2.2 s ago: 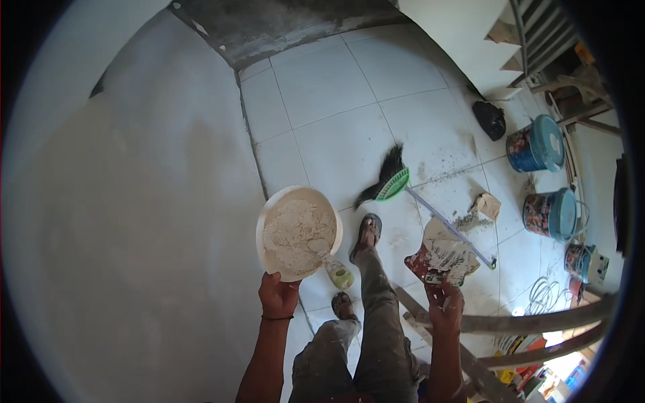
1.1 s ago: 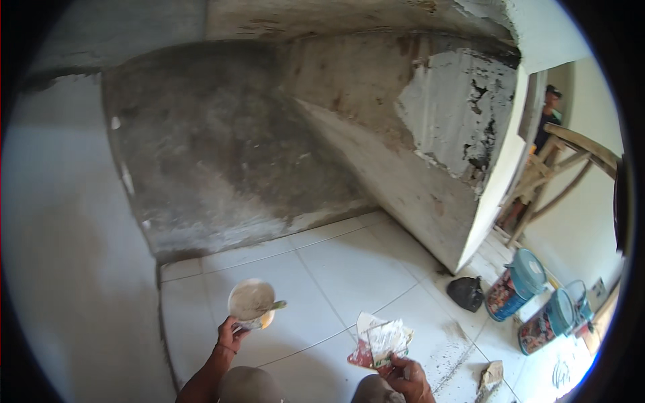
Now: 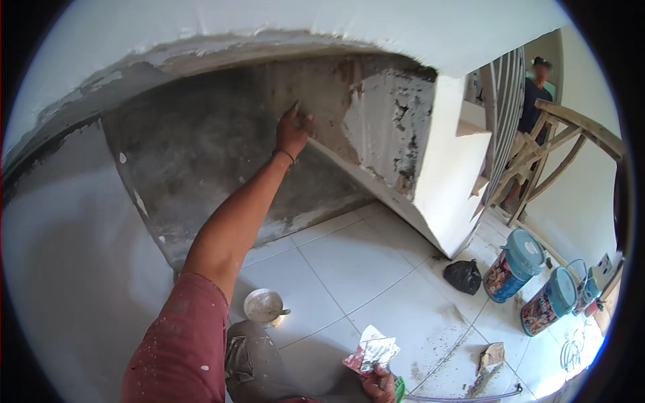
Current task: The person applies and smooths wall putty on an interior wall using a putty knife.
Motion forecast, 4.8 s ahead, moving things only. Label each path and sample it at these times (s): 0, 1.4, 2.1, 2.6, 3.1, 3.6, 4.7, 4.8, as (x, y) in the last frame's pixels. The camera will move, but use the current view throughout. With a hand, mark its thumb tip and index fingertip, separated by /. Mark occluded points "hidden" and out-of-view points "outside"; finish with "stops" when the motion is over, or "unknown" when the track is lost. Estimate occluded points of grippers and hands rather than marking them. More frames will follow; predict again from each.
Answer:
wide red plastic scraper: (360, 355) (359, 347) (355, 344) (353, 338) (353, 332) stops
metal scraper with green grip: (378, 354) (378, 342) (374, 340) (371, 335) stops
left hand: (311, 115)/(299, 105) (302, 133)/(297, 143) (302, 160)/(298, 159) (295, 122)/(297, 134) (285, 148)/(285, 151) (341, 94)/(341, 77) (330, 69)/(326, 66) (336, 72)/(332, 69)
right hand: (381, 364)/(380, 355) (380, 350)/(374, 342) (376, 348)/(371, 339) (375, 345)/(369, 337) (381, 337)/(371, 332) (373, 344)/(367, 335) (361, 342)/(359, 329) (374, 337)/(367, 328)

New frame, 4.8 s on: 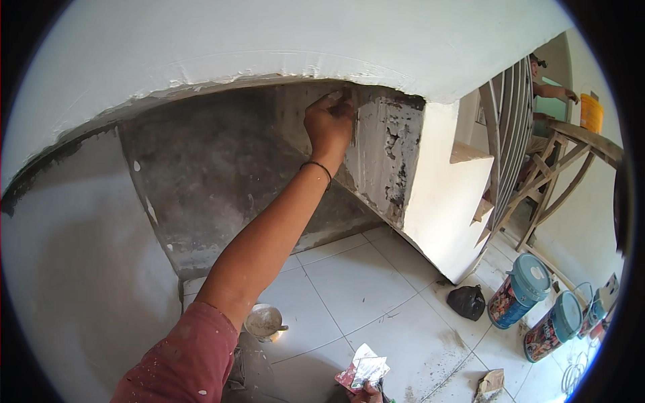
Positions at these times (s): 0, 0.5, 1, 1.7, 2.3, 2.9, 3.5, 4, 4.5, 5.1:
wide red plastic scraper: (351, 372) (350, 372) (350, 373) (348, 371) (353, 372) (329, 344) (285, 346) (313, 363) (286, 330) (274, 323)
metal scraper with green grip: (371, 371) (370, 371) (370, 372) (369, 371) (371, 372) (353, 351) (367, 343) (364, 349) (416, 380) (396, 396)
left hand: (350, 104)/(347, 100) (348, 95)/(346, 99) (327, 203)/(312, 189) (327, 97)/(324, 92) (341, 315)/(343, 314) (312, 351)/(326, 347) (259, 339)/(269, 332) (288, 350)/(296, 345) (258, 325)/(266, 320) (252, 318)/(255, 316)
right hand: (374, 378)/(367, 368) (372, 382)/(365, 368) (371, 385)/(368, 368) (370, 384)/(367, 370) (371, 383)/(368, 371) (358, 366)/(355, 364) (371, 346)/(368, 335) (363, 342)/(334, 335) (410, 368)/(387, 357) (403, 394)/(387, 393)

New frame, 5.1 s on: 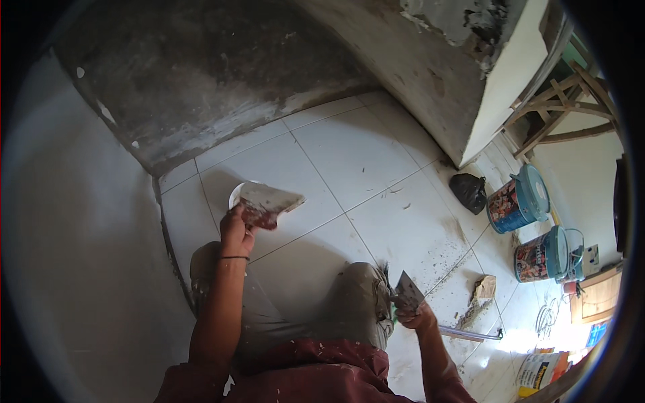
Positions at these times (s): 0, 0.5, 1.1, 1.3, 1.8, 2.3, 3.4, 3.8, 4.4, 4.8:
wide red plastic scraper: (266, 205) (202, 171) (222, 146) (205, 141) (171, 191) (191, 214) (203, 215) stops
metal scraper with green grip: (408, 293) (406, 262) (247, 138) (222, 133) (187, 177) (205, 198) (217, 202) stops
narrow green-handled putty knife: (271, 209) (271, 209) (271, 209) (271, 209) (263, 205) (254, 197) (252, 203) (252, 201) (253, 205) (252, 196)
left hand: (238, 203)/(242, 200) (188, 184)/(194, 178) (232, 158)/(240, 145) (218, 149)/(214, 142) (181, 186)/(184, 186) (201, 208)/(206, 210) (214, 209)/(219, 211) stops
right hand: (416, 291)/(398, 288) (414, 261)/(408, 263) (261, 145)/(266, 154) (259, 162)/(271, 167) (272, 218)/(273, 209) (267, 201)/(261, 195) (261, 207)/(262, 205) (262, 205)/(261, 202) (262, 212)/(261, 210) (260, 196)/(261, 193)

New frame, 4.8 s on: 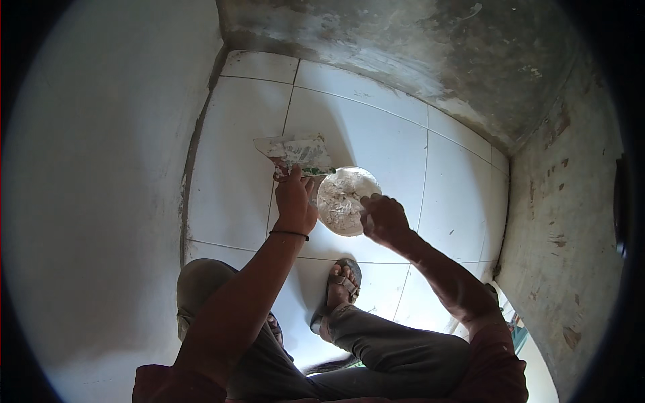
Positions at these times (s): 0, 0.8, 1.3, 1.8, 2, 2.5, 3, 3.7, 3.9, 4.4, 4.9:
narrow green-handled putty knife: (362, 203) (348, 214) (369, 207) (358, 204) (370, 198) (377, 204) (369, 207) (371, 192) (349, 213) (344, 208) (373, 212)
right hand: (370, 207)/(370, 201) (350, 226)/(351, 221) (377, 208)/(378, 203) (365, 216)/(363, 207) (382, 200)/(380, 193) (382, 203)/(388, 205) (372, 207)/(376, 204) (372, 197)/(377, 194) (349, 223)/(350, 214) (350, 221)/(343, 210) (386, 221)/(380, 214)

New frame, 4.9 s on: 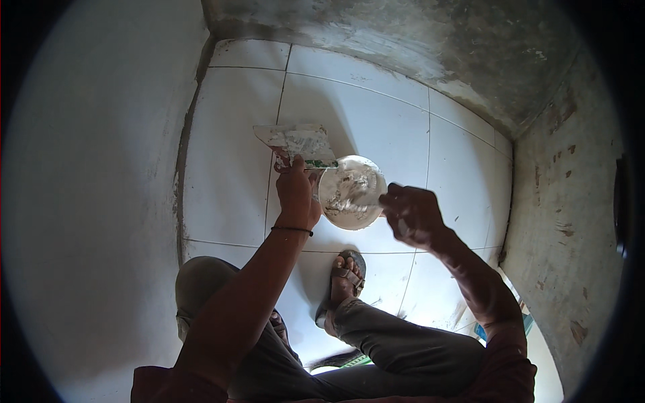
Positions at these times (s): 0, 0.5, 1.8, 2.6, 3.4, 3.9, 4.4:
narrow green-handled putty knife: (376, 201) (378, 190) (364, 215) (358, 190) (376, 197) (364, 182) (352, 200)
right hand: (391, 211)/(384, 204) (390, 196)/(389, 190) (368, 229)/(370, 223) (367, 206)/(363, 199) (383, 197)/(385, 198) (370, 195)/(372, 190) (362, 214)/(359, 206)

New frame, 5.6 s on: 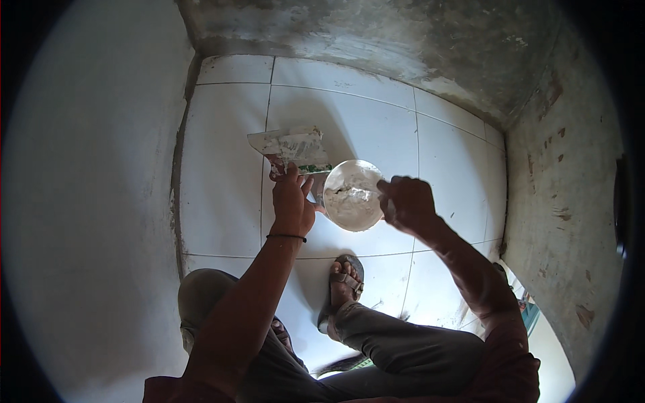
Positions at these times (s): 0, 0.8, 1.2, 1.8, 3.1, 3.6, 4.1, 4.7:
wide red plastic scraper: (266, 149) (267, 151) (271, 146) (278, 145) (279, 153) (279, 156) (281, 153) (283, 149)
metal scraper with green grip: (302, 151) (303, 153) (307, 150) (313, 151) (314, 156) (314, 158) (317, 156) (318, 155)
narrow green-handled putty knife: (377, 193) (381, 190) (381, 190) (383, 186) (364, 196) (381, 192) (380, 186) (368, 205)
left hand: (294, 164)/(293, 160) (292, 163)/(292, 166) (296, 162)/(297, 165) (304, 162)/(304, 160) (305, 172)/(305, 167) stops
right hand: (377, 204)/(377, 199) (387, 185)/(394, 190) (384, 196)/(384, 191) (384, 197)/(385, 193) (374, 207)/(372, 198) (383, 206)/(386, 202) (378, 205)/(379, 196) (377, 213)/(379, 210)

